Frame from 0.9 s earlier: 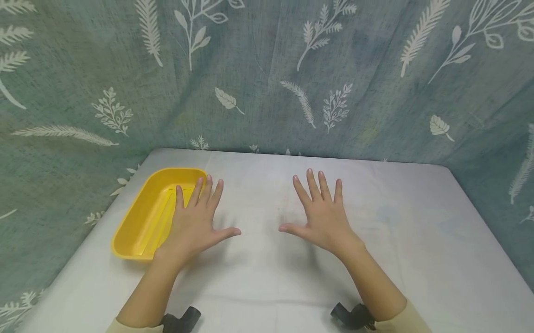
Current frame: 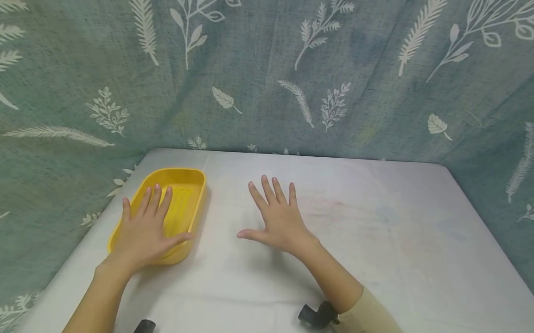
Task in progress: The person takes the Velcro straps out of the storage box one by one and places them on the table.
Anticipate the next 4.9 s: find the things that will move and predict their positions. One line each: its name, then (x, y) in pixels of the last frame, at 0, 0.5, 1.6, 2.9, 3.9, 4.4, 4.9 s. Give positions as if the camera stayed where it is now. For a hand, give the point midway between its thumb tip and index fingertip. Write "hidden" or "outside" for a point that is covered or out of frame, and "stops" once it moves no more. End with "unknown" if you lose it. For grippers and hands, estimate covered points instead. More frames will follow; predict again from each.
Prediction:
yellow plastic storage box: (160, 216) (160, 216) (161, 216) (164, 215) (184, 215) (195, 214) (205, 215)
yellow Velcro strap: (153, 221) (153, 221) (153, 221) (157, 220) (175, 221) (184, 220) (194, 221)
yellow Velcro strap: (161, 221) (161, 221) (161, 221) (165, 220) (183, 221) (192, 220) (202, 221)
left hand: (171, 211) (141, 216) (115, 223) (121, 226) (144, 225) (153, 223) (165, 224)

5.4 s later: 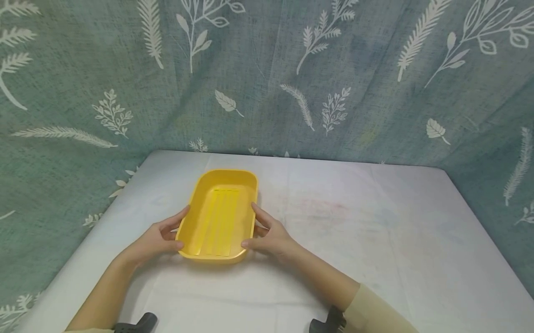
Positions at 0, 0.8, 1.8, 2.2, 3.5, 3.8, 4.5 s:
yellow plastic storage box: (219, 216) (239, 215) (264, 218) (276, 219) (303, 224) (308, 228) (309, 229)
yellow Velcro strap: (208, 221) (227, 219) (250, 221) (261, 223) (283, 228) (287, 232) (288, 231)
yellow Velcro strap: (216, 221) (235, 220) (258, 222) (268, 224) (291, 229) (296, 233) (296, 232)
left hand: (180, 225) (201, 223) (225, 225) (236, 226) (263, 230) stops
right hand: (238, 222) (258, 223) (283, 226) (295, 229) (324, 235) (328, 239) (329, 238)

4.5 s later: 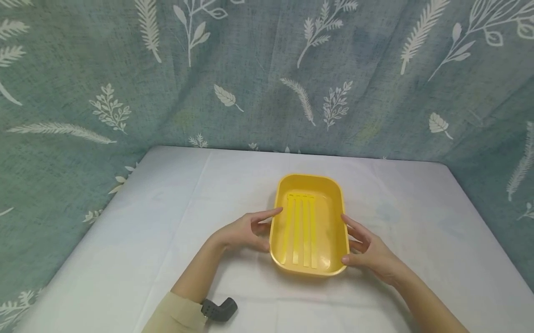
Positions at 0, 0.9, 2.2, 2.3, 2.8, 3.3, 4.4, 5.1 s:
right hand: (330, 235) (334, 219) (307, 190) (302, 188) (287, 183) (283, 186) (280, 202) (278, 203)

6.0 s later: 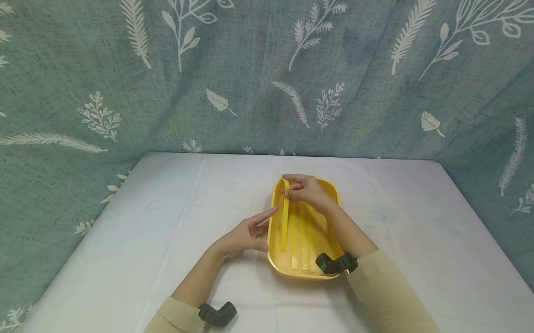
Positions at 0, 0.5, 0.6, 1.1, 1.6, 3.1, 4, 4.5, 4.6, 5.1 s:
yellow Velcro strap: (285, 215) (286, 208) (286, 205) (288, 193) (293, 189) (341, 188) (364, 214) (362, 228) (361, 231) (358, 231)
right hand: (273, 185) (275, 177) (275, 176) (281, 170) (285, 167) (330, 164) (348, 193) (346, 207) (345, 208) (342, 211)

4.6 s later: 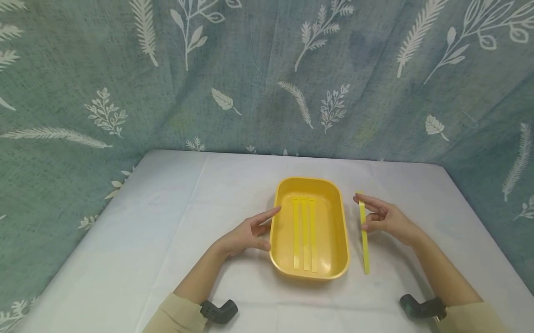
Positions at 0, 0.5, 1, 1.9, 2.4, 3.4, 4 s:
yellow Velcro strap: (364, 232) (360, 233) (360, 233) (359, 233) (355, 234) (351, 207) (351, 207)
right hand: (348, 210) (345, 212) (342, 215) (343, 224) (342, 227) (341, 216) (335, 201)

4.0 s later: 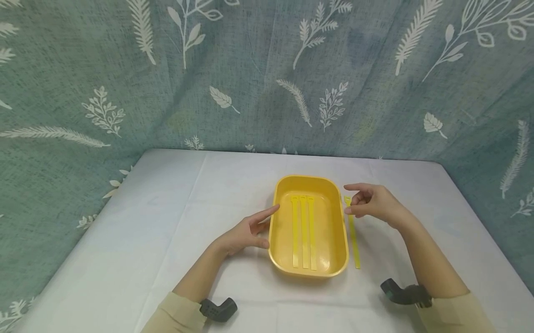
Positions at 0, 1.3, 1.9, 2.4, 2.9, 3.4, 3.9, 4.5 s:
yellow Velcro strap: (295, 230) (295, 230) (295, 230) (295, 230) (295, 231) (292, 229) (284, 222) (293, 214)
right hand: (334, 199) (294, 182) (283, 189) (283, 198) (284, 204) (280, 203) (275, 196) (275, 184)

